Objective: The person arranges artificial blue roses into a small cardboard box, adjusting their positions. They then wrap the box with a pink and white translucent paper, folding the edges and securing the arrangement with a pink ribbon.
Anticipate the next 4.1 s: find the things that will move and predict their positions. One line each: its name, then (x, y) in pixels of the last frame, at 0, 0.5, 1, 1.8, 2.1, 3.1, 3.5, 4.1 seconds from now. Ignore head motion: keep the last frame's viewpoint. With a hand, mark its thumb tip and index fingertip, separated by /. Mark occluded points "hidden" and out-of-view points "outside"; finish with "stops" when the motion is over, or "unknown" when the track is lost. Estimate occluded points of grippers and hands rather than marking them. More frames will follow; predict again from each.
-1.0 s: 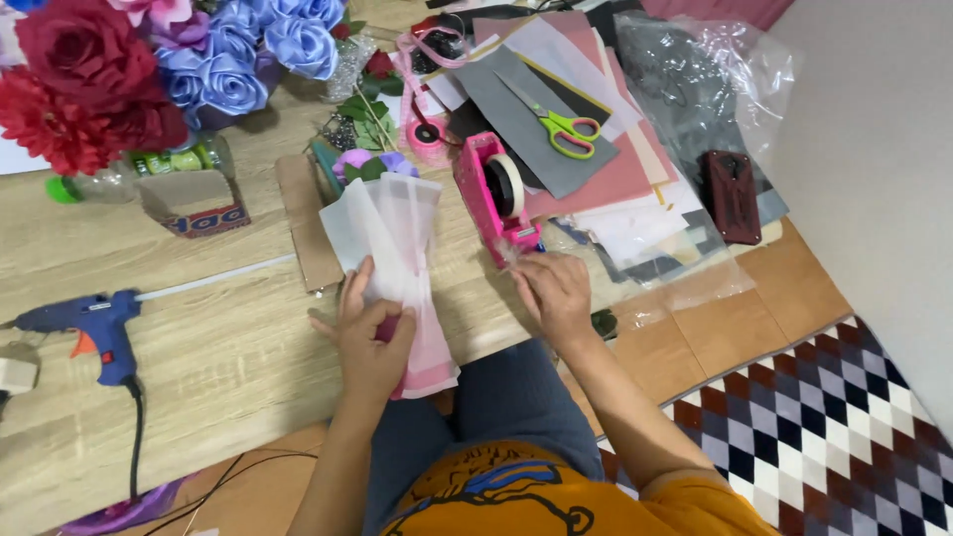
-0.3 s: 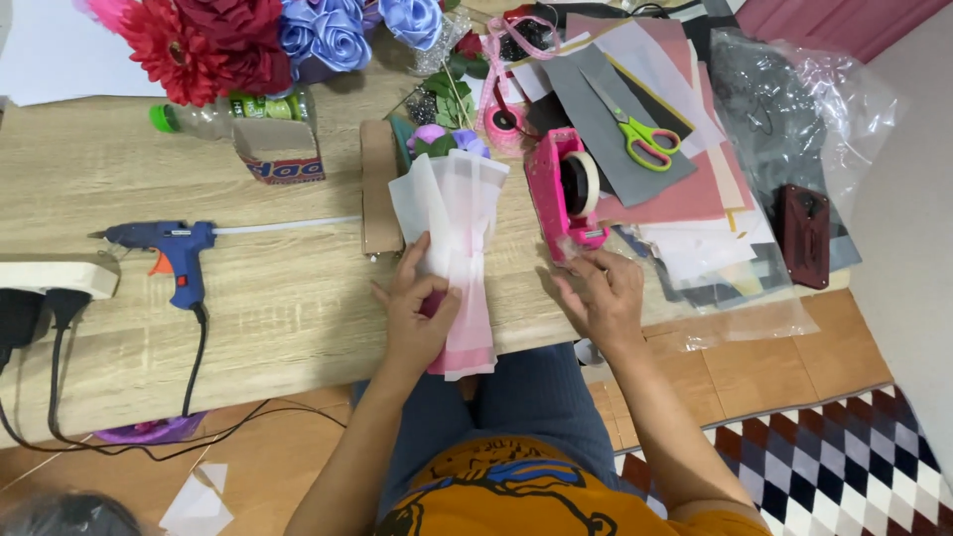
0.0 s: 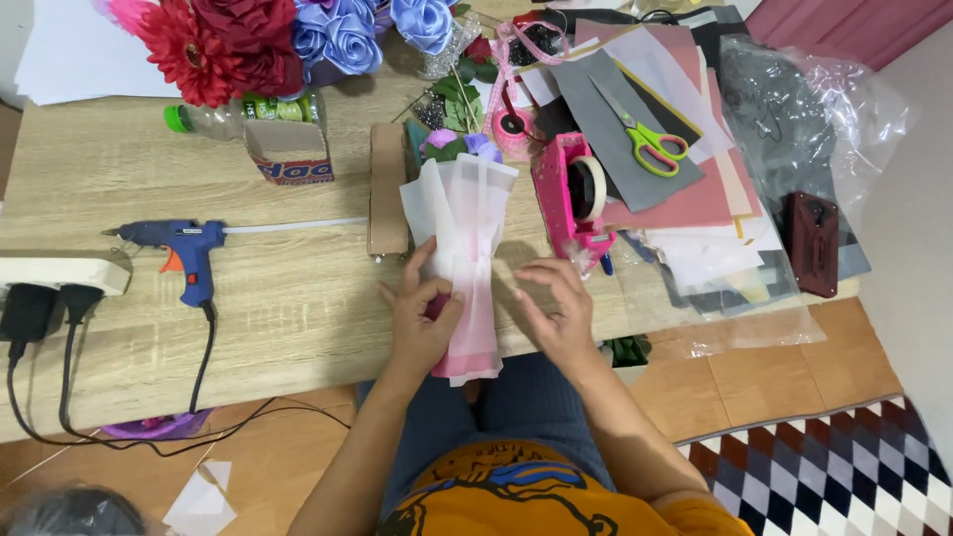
bouquet wrapped in pink and white paper: (465, 261) (467, 262) (480, 262) stops
piece of clear tape: (517, 281) (469, 279) (492, 277) (499, 282) stops
left hand: (462, 299)/(457, 302) (465, 285)/(460, 292) (486, 287)/(479, 293) (496, 282)/(487, 292) (493, 284)/(484, 292) (493, 292)/(486, 297) (488, 295)/(482, 298) (495, 308)/(479, 314)
right hand: (514, 287)/(516, 273) (471, 294)/(471, 267) (490, 308)/(495, 261) (501, 288)/(505, 276) (497, 287)/(505, 283) (502, 285)/(507, 281) (513, 273)/(511, 272) (506, 279)/(504, 281)

